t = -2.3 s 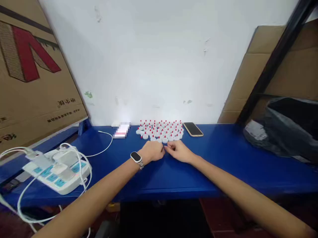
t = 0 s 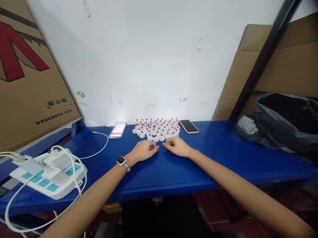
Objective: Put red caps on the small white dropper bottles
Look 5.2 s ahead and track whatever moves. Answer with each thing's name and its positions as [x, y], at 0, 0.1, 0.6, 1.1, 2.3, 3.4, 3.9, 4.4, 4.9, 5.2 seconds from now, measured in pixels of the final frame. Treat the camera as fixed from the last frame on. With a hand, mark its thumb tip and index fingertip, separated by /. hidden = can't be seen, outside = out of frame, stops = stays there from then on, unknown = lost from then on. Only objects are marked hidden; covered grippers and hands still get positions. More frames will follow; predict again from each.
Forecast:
small white dropper bottle: [156, 139] [156, 139] [156, 139] [156, 139] [160, 141] [165, 141] [169, 137] [163, 142] stops
left hand: [159, 147]/[152, 152] [159, 147]/[151, 152] [159, 147]/[152, 153] [159, 147]/[151, 152] [160, 141]/[156, 145] [162, 141]/[161, 145] [159, 137]/[155, 143] [155, 144]/[158, 144] [151, 142]/[153, 141] [152, 138]/[153, 140]
right hand: [163, 144]/[172, 147] [163, 144]/[172, 148] [163, 144]/[172, 148] [163, 144]/[172, 148] [162, 143]/[162, 142] [162, 136]/[163, 144] [164, 138]/[166, 137] [162, 142]/[161, 142] [161, 137]/[161, 135] [156, 137]/[156, 136]

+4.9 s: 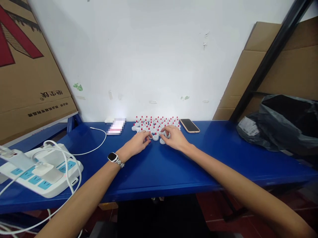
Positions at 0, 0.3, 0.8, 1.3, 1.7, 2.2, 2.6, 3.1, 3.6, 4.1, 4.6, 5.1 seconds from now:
small white dropper bottle: [156, 137] [155, 136] [162, 135] [162, 134] [158, 135] [158, 132] [159, 131] [158, 133] [156, 135] [158, 133] [152, 136] [154, 143]
left hand: [151, 140]/[153, 139] [152, 137]/[153, 138] [159, 135]/[158, 138] [158, 131]/[156, 139] [162, 142]/[160, 133] [161, 138]/[159, 127] [160, 132]/[157, 137] [161, 137]/[161, 132] [157, 127]/[155, 142] [161, 140]/[162, 132] [155, 139]/[155, 135] [156, 146]/[155, 143]
right hand: [161, 135]/[161, 134] [156, 135]/[156, 134] [160, 137]/[158, 135] [160, 135]/[158, 135] [159, 132]/[162, 132] [162, 127]/[165, 137] [162, 127]/[165, 139] [163, 127]/[164, 138] [159, 130]/[162, 140] [162, 127]/[165, 138] [158, 133]/[160, 135] [162, 139]/[161, 137]

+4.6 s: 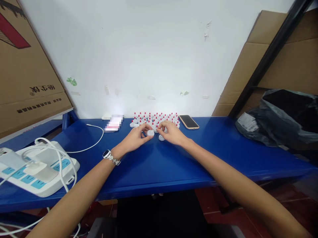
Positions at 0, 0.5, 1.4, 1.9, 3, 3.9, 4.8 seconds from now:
small white dropper bottle: [151, 133] [153, 140] stops
small white dropper bottle: hidden hidden [157, 129] [157, 129] [156, 125] [158, 126] [145, 134]
left hand: [154, 136]/[154, 132] [155, 143]/[155, 140] [152, 135]/[154, 135] [156, 139]/[155, 141] [155, 126]/[157, 125] [161, 130]/[161, 124] [148, 137]/[148, 133]
right hand: [158, 130]/[159, 131] [161, 135]/[160, 134] [161, 136]/[159, 137] [160, 139]/[158, 139] [154, 124]/[160, 128] [159, 117]/[162, 129] [159, 126]/[157, 128]

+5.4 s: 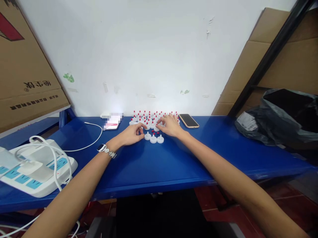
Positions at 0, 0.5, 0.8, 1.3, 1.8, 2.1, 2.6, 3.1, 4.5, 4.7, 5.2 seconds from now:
small white dropper bottle: [157, 128] [155, 125] [155, 124] [145, 120] [152, 125] [156, 127] [165, 135] stops
small white dropper bottle: hidden hidden hidden hidden hidden hidden hidden [167, 130] [154, 125] [152, 126] [157, 124]
left hand: [145, 136]/[148, 130] [157, 129]/[156, 123] [158, 129]/[159, 121] [149, 120]/[149, 121] [154, 128]/[152, 123] [159, 131]/[156, 126] [154, 129]/[153, 130] [154, 129]/[153, 130] [156, 119]/[154, 131] [153, 117]/[151, 134] [158, 122]/[156, 130]
right hand: [157, 126]/[158, 125] [158, 121]/[159, 123] [159, 120]/[163, 127] [168, 117]/[173, 126] [160, 128]/[157, 125] [159, 124]/[159, 125] [167, 133]/[165, 133] [167, 128]/[167, 128] [157, 118]/[161, 128] [155, 120]/[160, 129] [160, 119]/[163, 129]

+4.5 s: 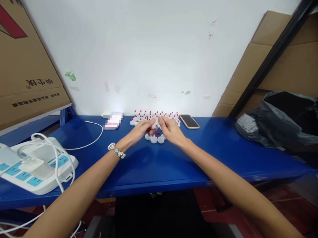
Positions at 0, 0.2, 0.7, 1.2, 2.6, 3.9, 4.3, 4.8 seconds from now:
small white dropper bottle: [155, 124] [153, 125] [158, 124] [157, 124] [146, 131] hidden hidden hidden
small white dropper bottle: hidden hidden hidden hidden hidden [146, 121] [159, 123] [159, 122]
left hand: [157, 118]/[154, 131] [154, 117]/[152, 133] [159, 122]/[156, 130] [160, 127]/[158, 125] [148, 132]/[146, 130] [152, 123]/[152, 117] [159, 129]/[158, 119] [157, 118]/[154, 132]
right hand: [158, 118]/[162, 128] [157, 120]/[161, 129] [161, 119]/[164, 129] [162, 118]/[164, 129] [161, 126]/[162, 131] [163, 110]/[163, 116] [159, 117]/[162, 128] [160, 118]/[162, 129]

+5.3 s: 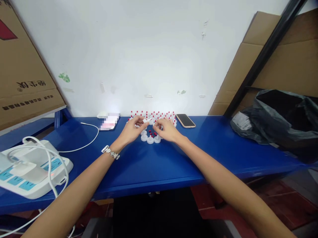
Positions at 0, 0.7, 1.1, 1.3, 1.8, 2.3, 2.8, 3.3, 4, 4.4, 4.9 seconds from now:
small white dropper bottle: [150, 122] [157, 129] [158, 130] stops
small white dropper bottle: hidden hidden hidden hidden [159, 124] [149, 124] [150, 122] [147, 124] [143, 121] [149, 123] [157, 124]
left hand: [149, 123]/[146, 122] [149, 126]/[150, 125] [149, 128]/[149, 129] [150, 128]/[149, 129] [150, 128]/[149, 129] [152, 128]/[150, 121] [152, 127]/[151, 119] [146, 116]/[147, 131] [144, 116]/[144, 124] [152, 127]/[151, 123] [154, 127]/[151, 133]
right hand: [154, 127]/[157, 130] [160, 126]/[159, 127] [159, 128]/[159, 129] [160, 127]/[160, 128] [159, 123]/[161, 124] [152, 119]/[154, 122] [152, 115]/[157, 126] [151, 118]/[154, 128] [157, 116]/[162, 125] [153, 122]/[152, 122] [158, 121]/[157, 123]

